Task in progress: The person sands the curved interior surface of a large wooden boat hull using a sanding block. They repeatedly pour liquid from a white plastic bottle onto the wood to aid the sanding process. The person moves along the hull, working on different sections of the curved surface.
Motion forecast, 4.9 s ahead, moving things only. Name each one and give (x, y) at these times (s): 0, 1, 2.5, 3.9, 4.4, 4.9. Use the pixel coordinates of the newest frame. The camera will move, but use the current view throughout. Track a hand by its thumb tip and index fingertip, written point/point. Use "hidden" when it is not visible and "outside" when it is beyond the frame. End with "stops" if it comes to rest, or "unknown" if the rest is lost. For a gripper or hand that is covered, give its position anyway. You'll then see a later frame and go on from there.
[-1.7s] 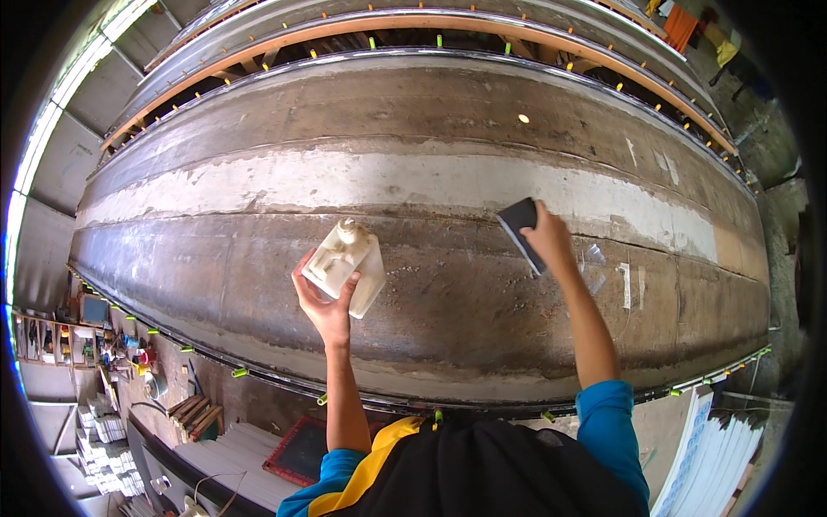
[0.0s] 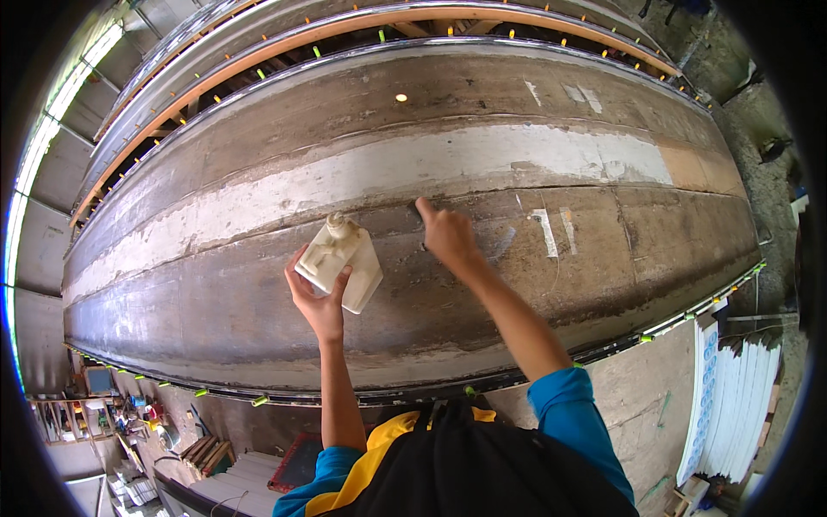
white plastic bottle: (342, 261) (350, 280) (313, 316) (397, 308) (435, 266) (391, 294)
flat dark sanding block: (420, 220) (445, 230) (464, 237) (582, 313) (604, 304) (509, 290)
left hand: (348, 268)/(305, 249) (361, 285)/(311, 271) (321, 328)/(277, 310) (440, 324)/(461, 305) (471, 287)/(496, 256) (403, 302)/(384, 265)
right hand: (437, 217)/(441, 202) (462, 226)/(453, 222) (469, 258)/(464, 242) (582, 319)/(590, 312) (607, 309)/(614, 299) (512, 303)/(526, 282)

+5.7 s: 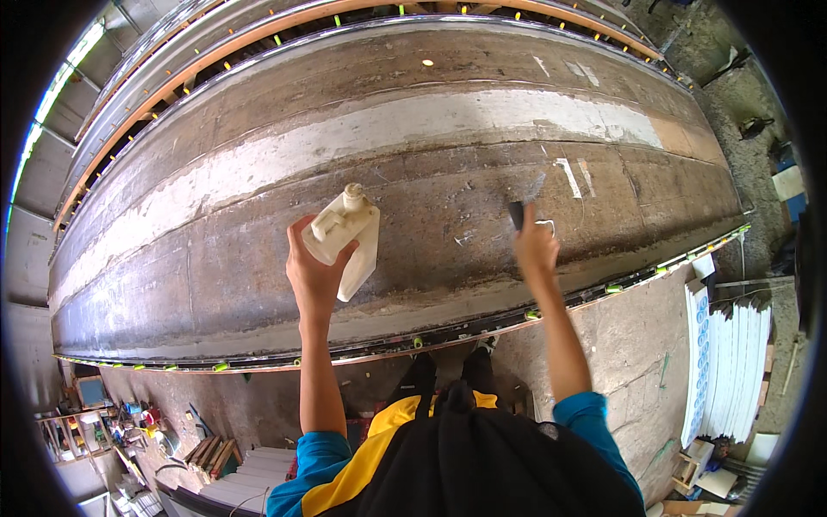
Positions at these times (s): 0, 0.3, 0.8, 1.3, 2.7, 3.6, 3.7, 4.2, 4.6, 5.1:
white plastic bottle: (345, 238) (341, 235) (339, 244) (350, 248) (401, 302) (387, 247) (389, 242) (417, 230) (409, 234) (387, 249)
flat dark sanding block: (518, 217) (485, 221) (461, 278) (479, 292) (510, 257) (475, 238) (508, 236) (495, 246) (474, 244) (489, 259)
left hand: (355, 245)/(314, 218) (349, 240)/(305, 222) (349, 250)/(306, 230) (363, 257)/(319, 233) (416, 305)/(357, 305) (396, 254)/(350, 234) (399, 251)/(352, 230) (428, 237)/(382, 212) (419, 241)/(372, 218) (394, 255)/(348, 234)
right hand: (520, 231)/(530, 207) (489, 224)/(491, 197) (480, 277)/(464, 259) (499, 286)/(479, 279) (519, 263)/(514, 239) (480, 232)/(499, 204) (508, 224)/(527, 199) (510, 256)/(510, 234) (488, 261)/(485, 241) (502, 268)/(499, 251)

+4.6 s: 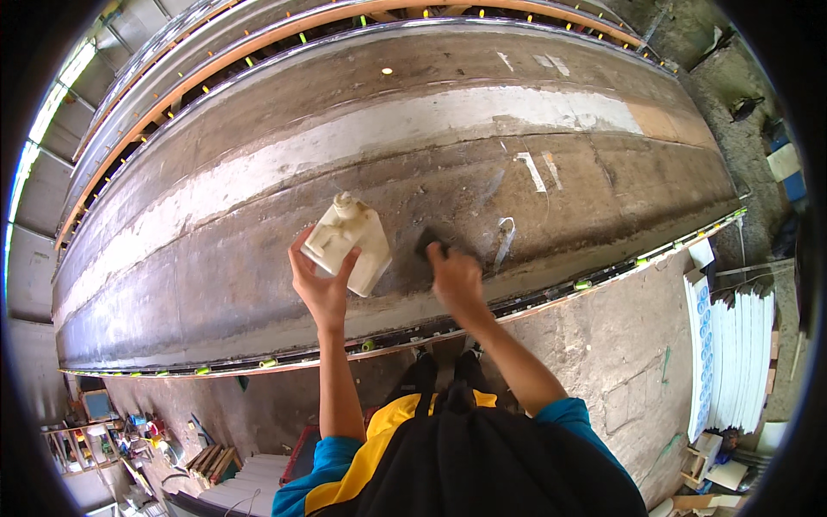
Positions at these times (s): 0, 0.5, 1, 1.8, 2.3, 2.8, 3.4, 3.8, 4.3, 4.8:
white plastic bottle: (348, 242) (329, 256) (334, 253) (352, 258) (402, 246) (415, 249) (432, 252) (419, 240) (403, 230) (431, 220)
flat dark sanding block: (430, 247) (445, 261) (430, 243) (537, 235) (522, 216) (508, 243) (486, 233) (508, 246) (518, 272) (492, 244)
left hand: (357, 247)/(313, 228) (336, 262)/(293, 244) (341, 261)/(297, 244) (363, 265)/(318, 245) (414, 252)/(365, 237) unknown
right hand: (446, 263)/(441, 243) (460, 270)/(454, 252) (436, 233)/(458, 206) (534, 226)/(552, 201) (519, 210)/(531, 184) (525, 244)/(510, 235) (498, 246)/(500, 220) (519, 262)/(516, 240) (534, 273)/(525, 257) (504, 249)/(511, 219)

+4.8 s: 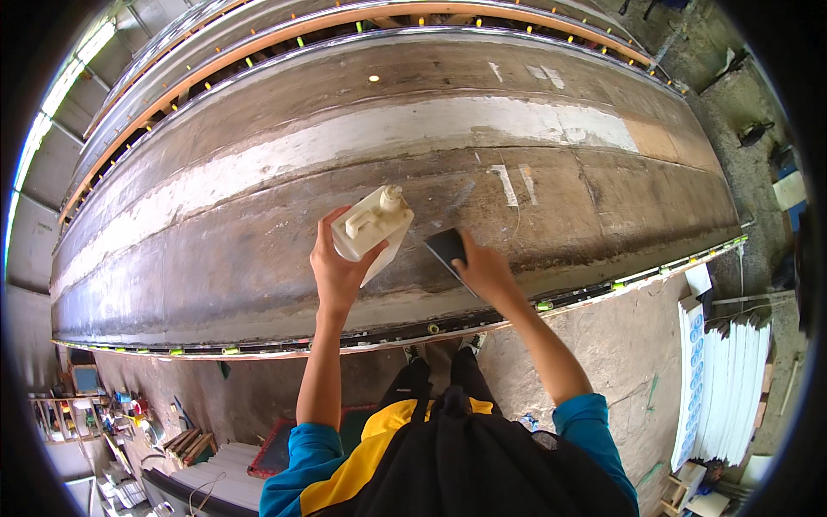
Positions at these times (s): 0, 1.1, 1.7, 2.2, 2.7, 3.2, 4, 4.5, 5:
white plastic bottle: (375, 229) (435, 201) (422, 161) (412, 161) (322, 183) (315, 183) (343, 176) (387, 169) (377, 187)
flat dark sanding block: (451, 256) (580, 210) (588, 212) (504, 170) (476, 173) (465, 170) (456, 179) (480, 178) (480, 185)
left hand: (384, 243)/(348, 209) (470, 221)/(484, 198) (456, 159)/(460, 138) (417, 155)/(371, 138) (332, 189)/(295, 178) (323, 188)/(291, 178) (352, 178)/(310, 171) (395, 170)/(351, 161) (383, 186)/(342, 177)
right hand: (462, 261)/(473, 231) (587, 210)/(592, 201) (594, 211)/(600, 201) (507, 164)/(517, 140) (474, 174)/(483, 147) (464, 165)/(485, 141) (459, 171)/(475, 150) (489, 173)/(503, 153) (494, 195)/(489, 183)

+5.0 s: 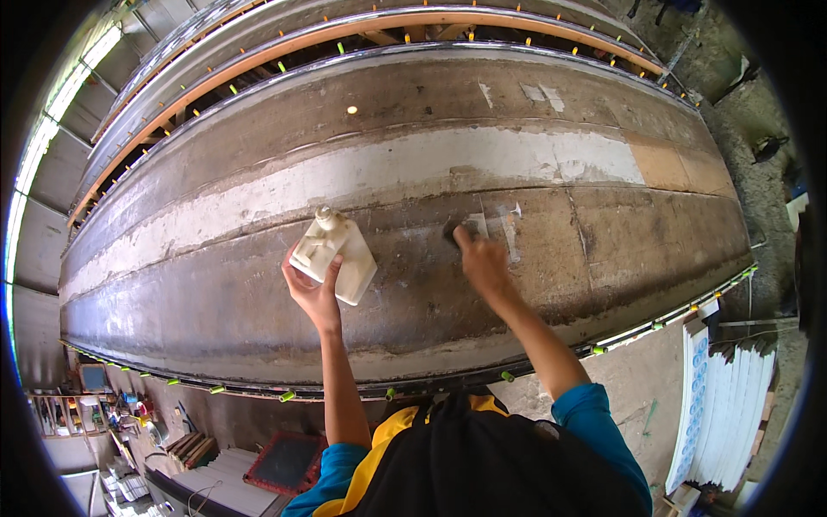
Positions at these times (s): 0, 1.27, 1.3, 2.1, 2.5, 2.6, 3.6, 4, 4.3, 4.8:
white plastic bottle: (333, 255) (307, 253) (307, 253) (284, 265) (280, 278) (275, 280) (303, 310) (337, 318) (336, 323) (339, 325)
flat dark sanding block: (456, 235) (488, 255) (484, 257) (391, 273) (402, 271) (369, 292) (420, 285) (523, 284) (438, 308) (468, 332)
left hand: (338, 256)/(300, 244) (313, 261)/(282, 237) (312, 261)/(281, 237) (289, 271)/(258, 253) (287, 281)/(252, 266) (284, 286)/(250, 271) (313, 314)/(272, 298) (346, 324)/(303, 306) (345, 328)/(301, 311) (348, 330)/(302, 313)
right hand: (470, 246)/(465, 233) (493, 268)/(505, 246) (484, 271)/(495, 248) (397, 279)/(412, 244) (415, 280)/(413, 269) (387, 298)/(384, 285) (425, 279)/(451, 246) (519, 276)/(543, 249) (455, 315)/(451, 296) (479, 331)/(469, 319)

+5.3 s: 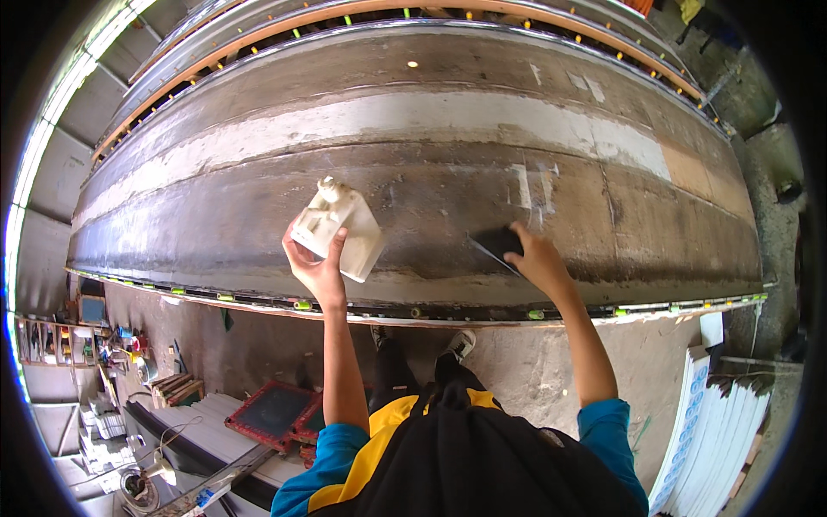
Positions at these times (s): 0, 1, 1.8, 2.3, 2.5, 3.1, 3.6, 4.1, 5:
white plastic bottle: (337, 227) (323, 186) (398, 213) (414, 217) (415, 207) (416, 159) (404, 162) (392, 162) (424, 160)
flat dark sanding block: (498, 248) (452, 236) (537, 239) (504, 249) (499, 245) (483, 194) (589, 182) (540, 146) (496, 205)
left hand: (346, 229)/(304, 217) (330, 195)/(302, 169) (408, 220)/(363, 198) (426, 220)/(379, 199) (426, 211)/(382, 191) (426, 169)/(389, 144) (416, 169)/(381, 143) (406, 169)/(365, 148) (433, 167)/(397, 141)
right hand: (507, 255)/(513, 228) (458, 229)/(497, 210) (539, 256)/(540, 243) (514, 260)/(516, 242) (505, 256)/(511, 230) (501, 203)/(502, 191) (583, 177)/(602, 162) (539, 155)/(547, 142) (502, 208)/(502, 195)

